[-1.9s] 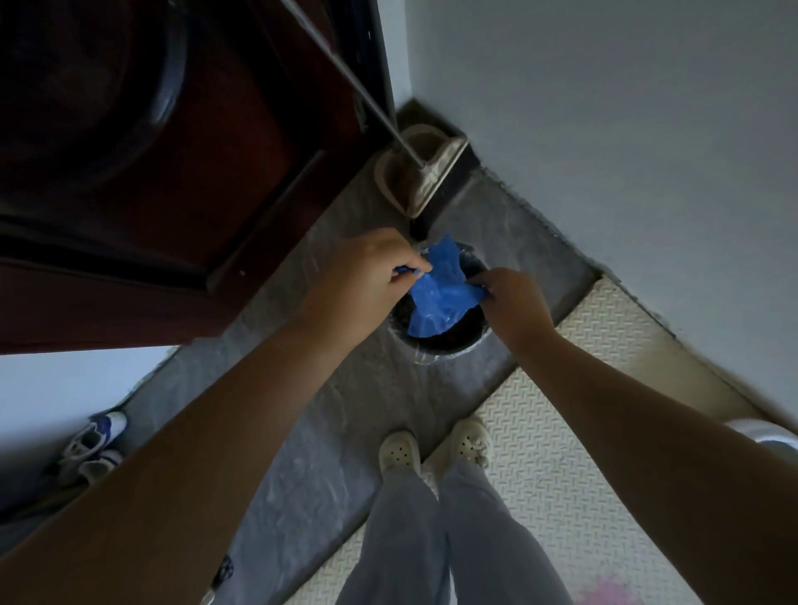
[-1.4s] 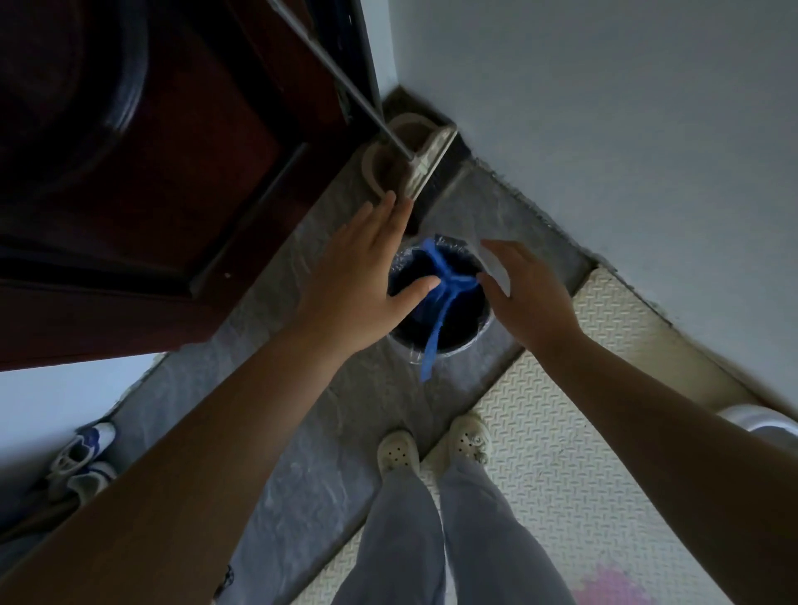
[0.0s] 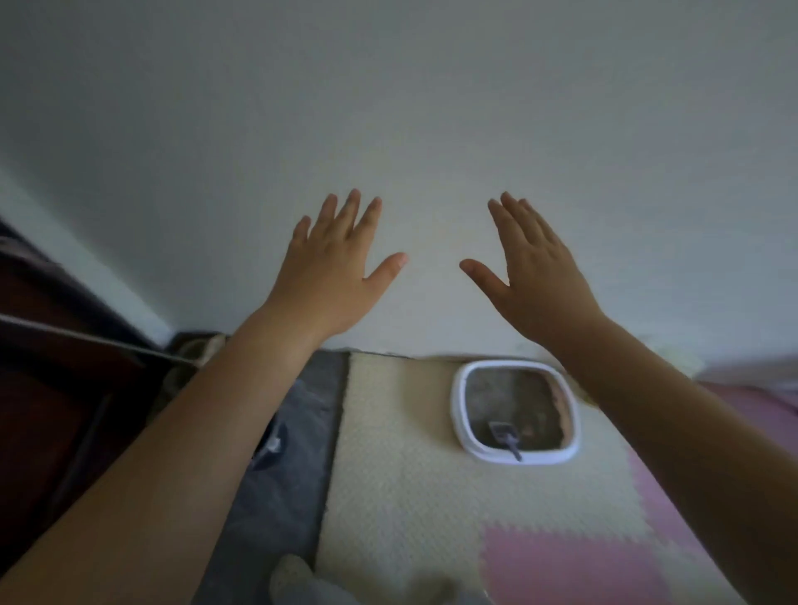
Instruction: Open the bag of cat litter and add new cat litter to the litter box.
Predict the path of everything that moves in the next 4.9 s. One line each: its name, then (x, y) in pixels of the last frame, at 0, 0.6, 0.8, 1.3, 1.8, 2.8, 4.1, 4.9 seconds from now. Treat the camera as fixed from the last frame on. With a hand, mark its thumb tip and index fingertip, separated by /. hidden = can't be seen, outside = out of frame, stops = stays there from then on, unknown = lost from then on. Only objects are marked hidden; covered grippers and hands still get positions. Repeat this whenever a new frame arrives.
white and yellow cat litter bag: (677, 361) (677, 361) (677, 361) (677, 361) (677, 361) (657, 391) (659, 427) (657, 432)
left hand: (400, 252)/(375, 194) (733, 289)/(713, 236) (761, 307)/(750, 256) (783, 346)/(762, 306) (659, 382)/(649, 355) (650, 379)/(647, 372) (650, 390)/(654, 381) (694, 437)/(697, 425)
right hand: (464, 257)/(496, 198) outside outside outside (686, 382)/(708, 367) (681, 382)/(691, 376) (696, 422)/(718, 420) (678, 435)/(676, 442)

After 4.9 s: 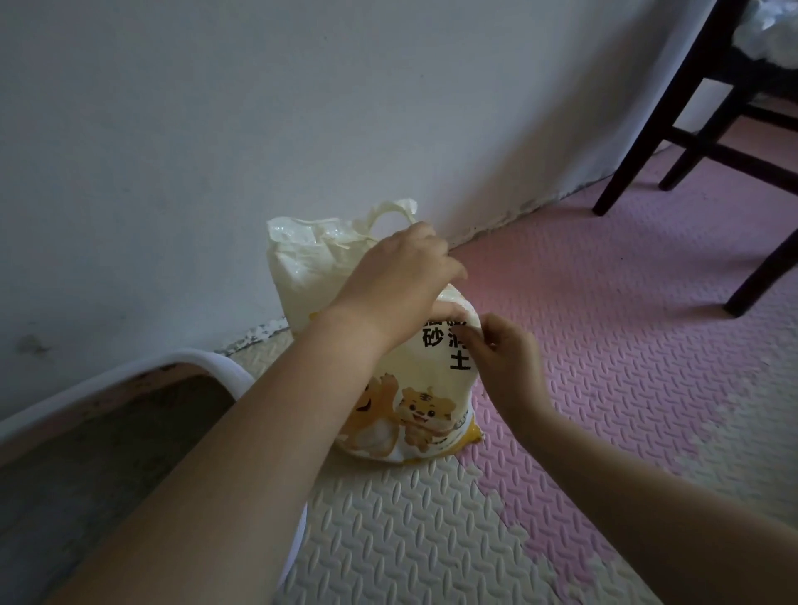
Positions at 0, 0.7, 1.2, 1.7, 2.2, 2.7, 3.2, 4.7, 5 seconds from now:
white and yellow cat litter bag: (397, 354) (312, 372) (320, 377) (271, 364) (259, 371) (270, 422) (243, 449) (269, 451) (226, 449)
left hand: (477, 306)/(469, 272) (342, 292)/(345, 288) (319, 311)/(323, 306) (251, 262)/(262, 256) (143, 284)/(154, 284) (139, 352)/(164, 356) (145, 398)/(176, 370) (233, 394)/(239, 402) (186, 400)/(204, 408)
right hand: (456, 326)/(465, 346) (353, 313)/(359, 317) (413, 397)/(419, 394) (400, 347)/(394, 361) (404, 305)/(404, 313) (384, 324)/(413, 346) (288, 359)/(353, 363) (393, 357)/(391, 363) (323, 325)/(303, 312)

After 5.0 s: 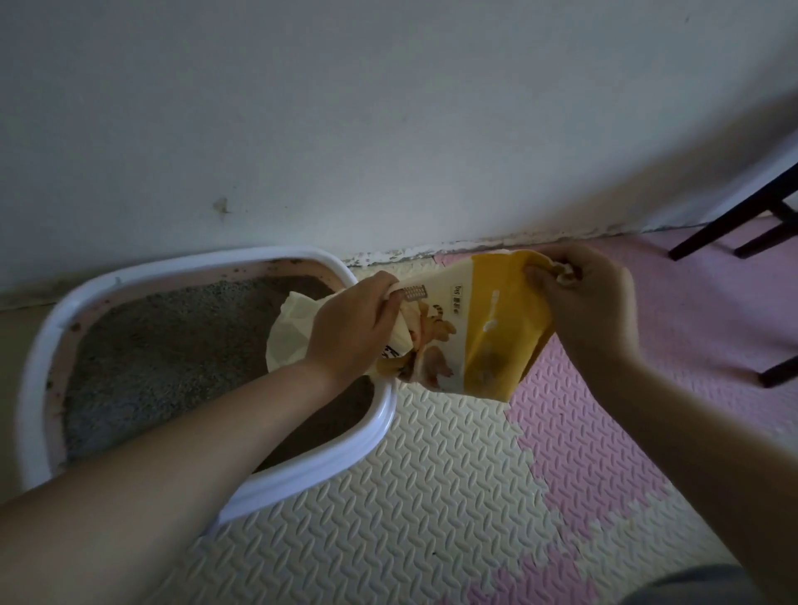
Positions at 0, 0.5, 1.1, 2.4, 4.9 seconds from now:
white and yellow cat litter bag: (426, 331) (435, 332) (437, 328) (458, 346) hidden
left hand: (399, 288)/(397, 299) (408, 285)/(410, 292) (398, 279)/(400, 281) (425, 298)/(433, 307) unknown
right hand: (533, 267)/(525, 252) (529, 257)/(520, 243) (532, 232)/(523, 228) (535, 209)/(523, 209) unknown

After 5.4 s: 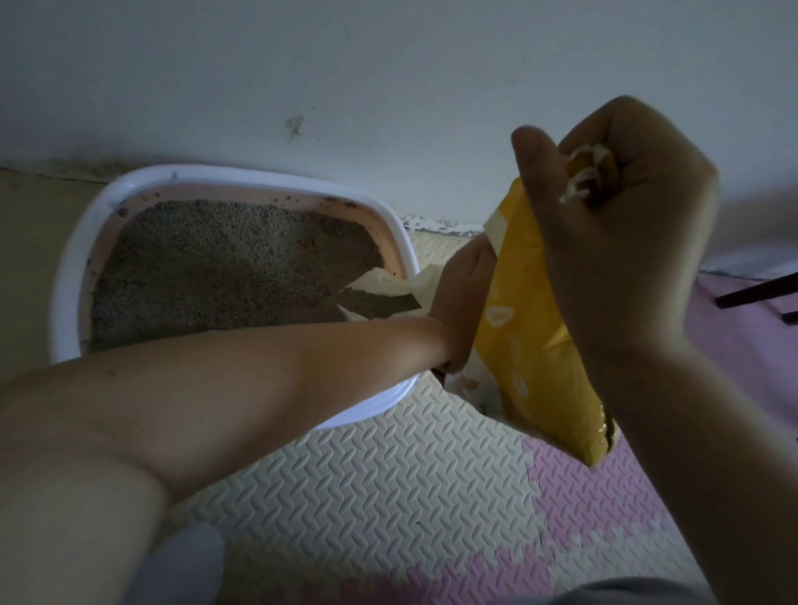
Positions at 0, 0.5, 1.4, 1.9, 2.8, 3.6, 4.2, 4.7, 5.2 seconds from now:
white and yellow cat litter bag: hidden (476, 318) (530, 399) (517, 430) (503, 396) (481, 381) (515, 384) (554, 395) (557, 411)

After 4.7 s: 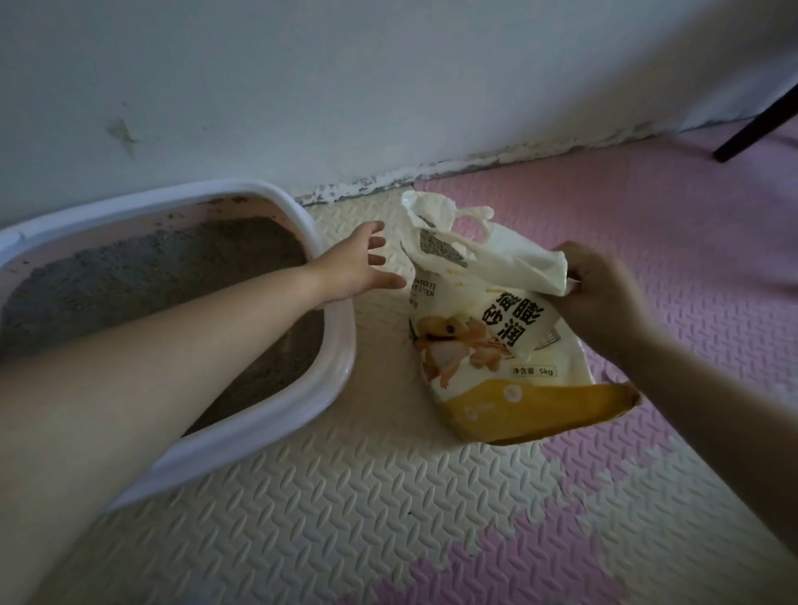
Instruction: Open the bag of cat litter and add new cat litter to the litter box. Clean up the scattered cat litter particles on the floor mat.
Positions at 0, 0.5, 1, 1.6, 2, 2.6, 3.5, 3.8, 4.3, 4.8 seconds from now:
white and yellow cat litter bag: (493, 327) (509, 344) (534, 343) (568, 293) (525, 214) (519, 221) (407, 97) stops
left hand: (410, 280)/(384, 224) (446, 276)/(473, 247) (483, 251)/(485, 246) (474, 177)/(478, 173) (456, 107)/(452, 109) (470, 156)/(468, 139) (339, 33)/(331, 44) (323, 8)/outside unknown
right hand: (530, 287)/(531, 288) (565, 319)/(553, 317) (613, 307)/(616, 292) (704, 183)/(707, 181) (674, 143)/(683, 129) (626, 193)/(620, 191) (498, 54)/(486, 70) (573, 28)/(597, 9) unknown

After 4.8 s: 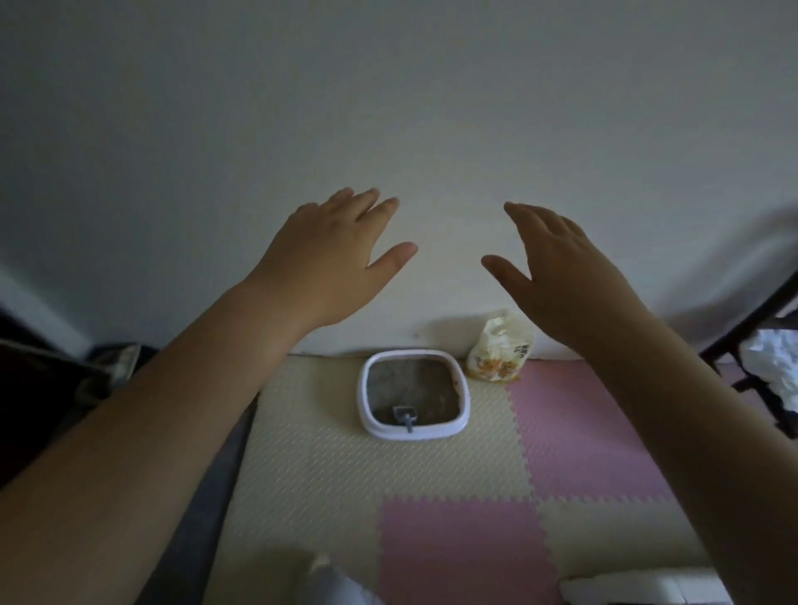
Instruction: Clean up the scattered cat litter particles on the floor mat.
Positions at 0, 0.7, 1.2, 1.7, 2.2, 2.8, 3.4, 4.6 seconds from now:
left hand: (411, 239)/(394, 187) (114, 306)/(108, 260) (239, 345)/(231, 323) (295, 423)/(294, 407) (306, 422)/(306, 407) (303, 424)/(304, 408) (314, 434)/(318, 418) (305, 445)/(310, 428)
right hand: (485, 255)/(509, 198) (165, 285)/(197, 242) (281, 325)/(295, 306) (319, 419)/(330, 403) (327, 419)/(336, 405) (326, 434)/(331, 421) (331, 436)/(342, 422) (311, 443)/(314, 429)

